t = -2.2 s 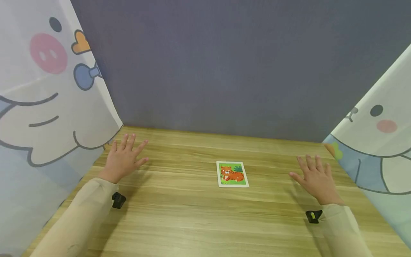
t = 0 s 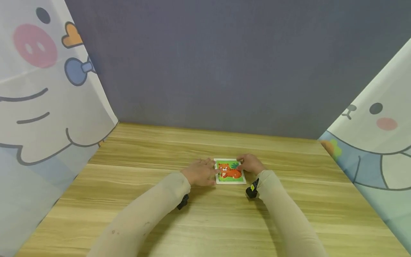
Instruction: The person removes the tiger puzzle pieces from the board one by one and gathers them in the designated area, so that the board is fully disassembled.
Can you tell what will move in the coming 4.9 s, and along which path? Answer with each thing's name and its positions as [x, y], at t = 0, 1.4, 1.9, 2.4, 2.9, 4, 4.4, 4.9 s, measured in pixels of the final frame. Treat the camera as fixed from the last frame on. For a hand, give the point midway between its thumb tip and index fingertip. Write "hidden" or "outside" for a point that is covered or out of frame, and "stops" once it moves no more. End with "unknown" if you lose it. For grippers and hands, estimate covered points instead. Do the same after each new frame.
right hand: [237, 166] [231, 171] stops

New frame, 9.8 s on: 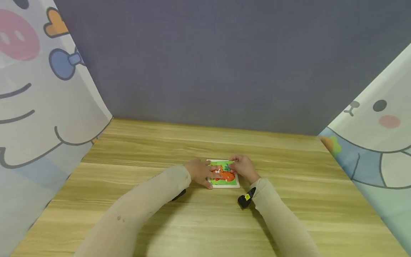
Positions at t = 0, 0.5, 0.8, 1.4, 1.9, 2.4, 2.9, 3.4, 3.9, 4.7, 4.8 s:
green leaf puzzle piece: [227, 166] [227, 166] [228, 167] [228, 166] [238, 167] [244, 165] [246, 165] [252, 165] [257, 166] [264, 167] [265, 168]
right hand: [230, 165] [228, 167] [229, 166] [231, 165] [239, 166] [245, 164] [248, 164] [254, 165] [259, 166] [267, 167] [268, 167]

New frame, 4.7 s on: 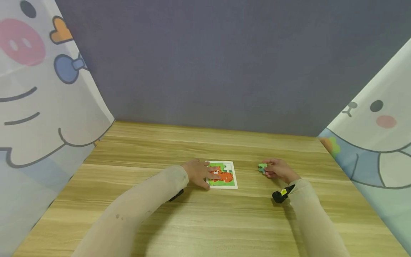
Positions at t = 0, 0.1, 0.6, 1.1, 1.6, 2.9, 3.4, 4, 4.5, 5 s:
right hand: [265, 167] [266, 168] [269, 169] [271, 170] [272, 171] [261, 168] [250, 171] [237, 174] [231, 176] [231, 177]

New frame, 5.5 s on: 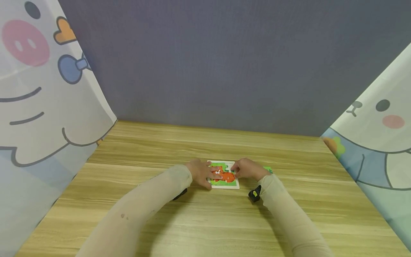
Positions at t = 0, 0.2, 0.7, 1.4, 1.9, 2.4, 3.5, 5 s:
orange tiger puzzle piece: [230, 175] [230, 175] [230, 175] [230, 175] [230, 174] [230, 174] [230, 173] [248, 175]
right hand: [233, 178] [233, 177] [233, 178] [235, 178] [235, 178] [233, 177] [234, 173] [250, 174]

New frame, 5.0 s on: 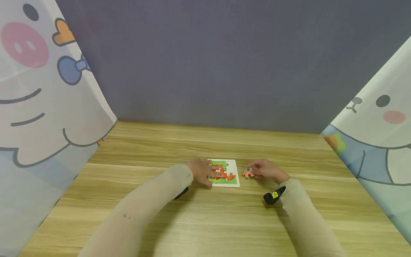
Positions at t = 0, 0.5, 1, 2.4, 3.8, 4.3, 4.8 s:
orange tiger puzzle piece: [248, 173] [256, 174] [265, 174] [274, 180] [271, 183] hidden hidden
right hand: [250, 172] [259, 174] [268, 174] [278, 180] [258, 179] [250, 181] [244, 183]

